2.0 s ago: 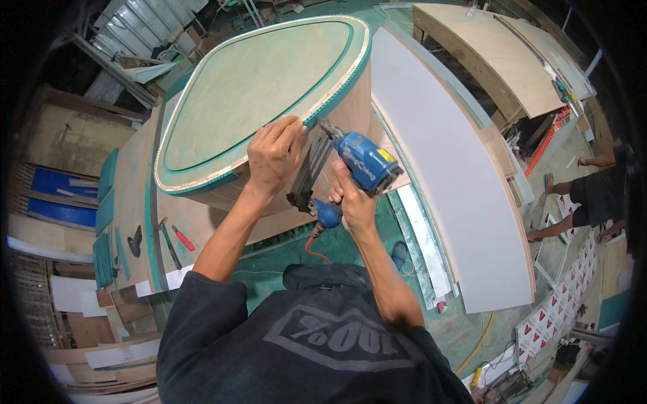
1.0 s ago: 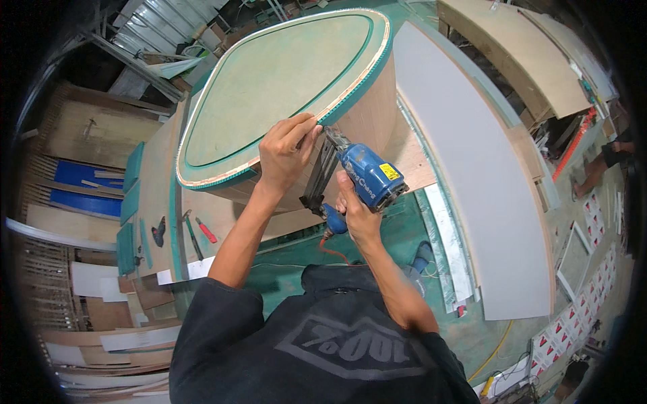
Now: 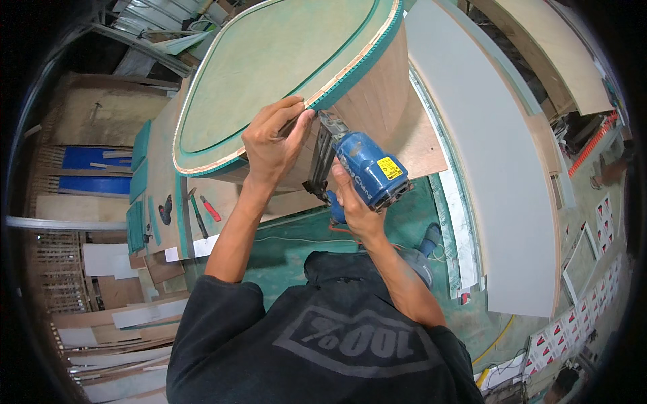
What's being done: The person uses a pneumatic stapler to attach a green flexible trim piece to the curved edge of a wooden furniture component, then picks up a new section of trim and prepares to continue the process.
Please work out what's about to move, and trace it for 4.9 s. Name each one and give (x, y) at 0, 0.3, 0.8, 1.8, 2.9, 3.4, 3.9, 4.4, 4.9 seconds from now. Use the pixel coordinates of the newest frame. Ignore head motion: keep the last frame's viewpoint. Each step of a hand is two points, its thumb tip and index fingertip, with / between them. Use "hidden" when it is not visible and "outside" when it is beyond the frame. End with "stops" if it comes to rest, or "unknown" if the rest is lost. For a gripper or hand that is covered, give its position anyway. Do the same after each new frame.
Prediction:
blue pneumatic stapler: (358, 175) (358, 177) (361, 180) (395, 183) (465, 173) (495, 161) (395, 180) (285, 221) (260, 218)
left hand: (309, 114)/(303, 104) (311, 113)/(304, 106) (311, 114)/(304, 109) (322, 114)/(311, 102) (410, 63)/(385, 36) (400, 182)/(392, 179) (370, 302)/(368, 306) (337, 321)/(340, 324) (307, 310)/(309, 311)
right hand: (333, 172)/(339, 168) (332, 178)/(335, 168) (335, 185)/(335, 173) (377, 181)/(383, 183) (458, 166)/(460, 169) (498, 141)/(486, 142) (389, 184)/(368, 181) (263, 224)/(269, 222) (251, 203)/(250, 212)

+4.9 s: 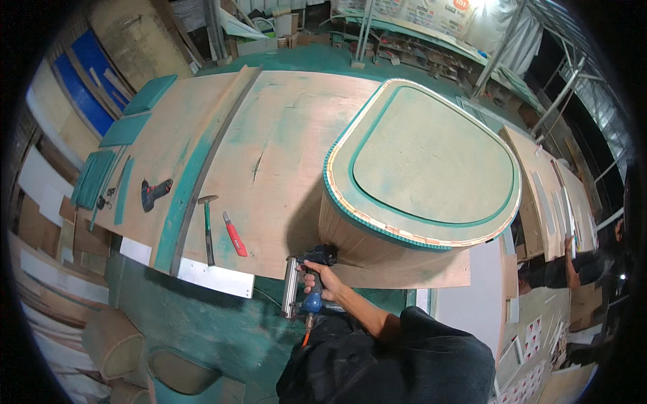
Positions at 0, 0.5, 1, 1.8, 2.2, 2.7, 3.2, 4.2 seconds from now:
blue pneumatic stapler: (311, 278) (264, 242) (244, 243) stops
left hand: (277, 370)/(275, 371) (221, 329)/(223, 333) (212, 329)/(209, 328) (249, 321)/(246, 327) (306, 137)/(298, 150) (304, 132)/(295, 141) (306, 142)/(305, 150) (325, 183)/(310, 160)
right hand: (305, 258)/(300, 267) (261, 237)/(266, 243) (236, 263)/(247, 265) (334, 362)/(337, 364) (443, 290)/(435, 290) (491, 211)/(489, 210) (494, 213)/(491, 211) (502, 217)/(508, 209)

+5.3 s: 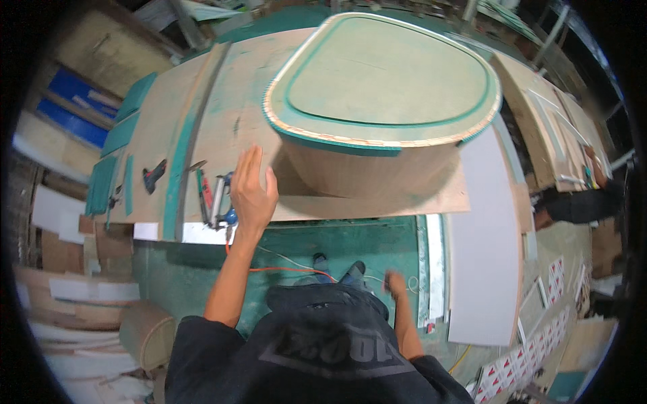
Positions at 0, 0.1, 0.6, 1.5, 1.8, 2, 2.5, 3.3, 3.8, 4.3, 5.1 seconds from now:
left hand: (270, 172)/(261, 151) (257, 221)/(245, 206) (273, 318)/(272, 322) (236, 354)/(239, 357) (237, 340)/(239, 340) (205, 335)/(208, 338) (190, 323)/(193, 324) (123, 293)/(125, 295) (112, 263)/(114, 266) (104, 226)/(104, 229) (109, 197)/(110, 201)
right hand: (388, 273)/(388, 276) (375, 312)/(375, 317) (392, 259)/(389, 258) (268, 278)/(269, 280) (253, 281)/(260, 280) (234, 263)/(242, 262) (170, 221)/(177, 220) (92, 238)/(95, 240) (85, 212)/(89, 215) (97, 201)/(101, 202) (99, 192)/(100, 196)

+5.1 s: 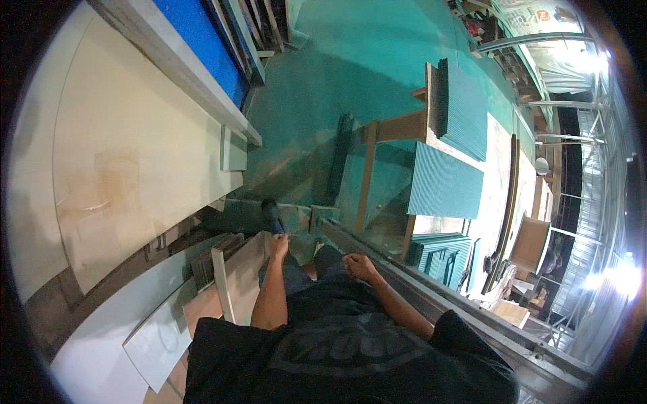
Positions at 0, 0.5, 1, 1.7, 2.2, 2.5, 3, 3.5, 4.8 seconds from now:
green ribbed flexible trim strip: hidden hidden hidden (340, 186) (334, 209) (339, 250) (346, 322) hidden (452, 362)
left hand: (286, 234)/(286, 240) (283, 261)/(261, 256) (256, 231)/(237, 229) (252, 235)/(239, 234) (262, 235)/(252, 232) (258, 241)/(252, 240) (276, 279)/(270, 274) (320, 303)/(313, 298) (477, 360)/(474, 361)
right hand: (345, 257)/(344, 263) (338, 219)/(337, 226) (331, 198)/(338, 197) (334, 197)/(340, 197) (329, 216)/(330, 226) (326, 262)/(328, 270) (345, 330)/(350, 328) (368, 356)/(365, 357) (451, 364)/(452, 364)

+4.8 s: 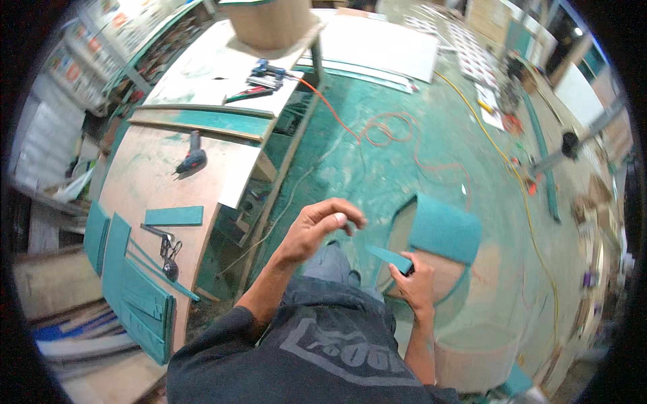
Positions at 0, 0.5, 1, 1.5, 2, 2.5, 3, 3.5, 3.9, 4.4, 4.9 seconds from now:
green ribbed flexible trim strip: (389, 259) (376, 146) (358, 30) outside (293, 34) (292, 31) (315, 3) (311, 1) (295, 2) outside outside
left hand: (343, 216)/(359, 219) outside (336, 36)/(338, 38) (327, 61)/(338, 72) (288, 69)/(288, 82) (283, 58)/(272, 61) (304, 24)/(303, 26) (305, 11)/(304, 16) (295, 2)/(291, 4) (290, 4)/(287, 5) (290, 1)/(287, 3)
right hand: (393, 265)/(404, 254) (379, 138)/(387, 133) (362, 32)/(364, 25) outside (297, 2)/(293, 8) (306, 8)/(303, 10) outside outside outside outside outside

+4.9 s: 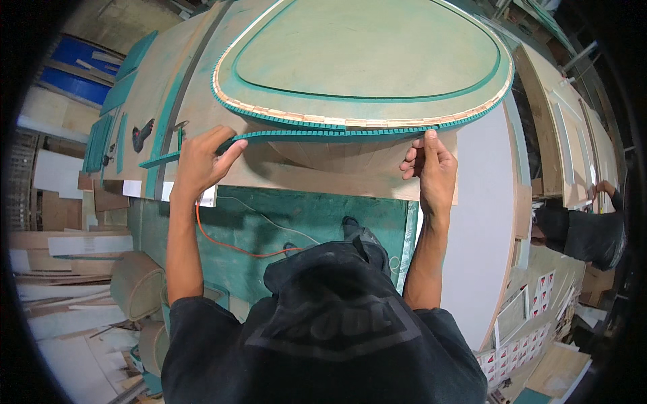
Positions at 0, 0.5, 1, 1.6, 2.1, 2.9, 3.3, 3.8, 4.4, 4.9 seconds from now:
green ribbed flexible trim strip: (283, 133) (278, 133) (276, 135) (271, 136) (264, 150) (233, 207) (185, 195) (192, 123) (212, 128) (218, 128)
left hand: (243, 142)/(232, 140) (243, 141)/(230, 139) (241, 146)/(232, 141) (243, 145)/(233, 141) (244, 161)/(235, 157) (222, 224)/(213, 216) (177, 215)/(170, 208) (182, 140)/(177, 133) (212, 125)/(210, 118) (237, 108)/(239, 116)
right hand: (429, 130)/(413, 146) (429, 130)/(413, 142) (362, 143)/(405, 135) (352, 137)/(407, 135) (353, 132)/(406, 135) (284, 166)/(342, 135) (205, 162)/(229, 129) (219, 99)/(240, 82) (240, 102)/(255, 92) (240, 106)/(256, 89)

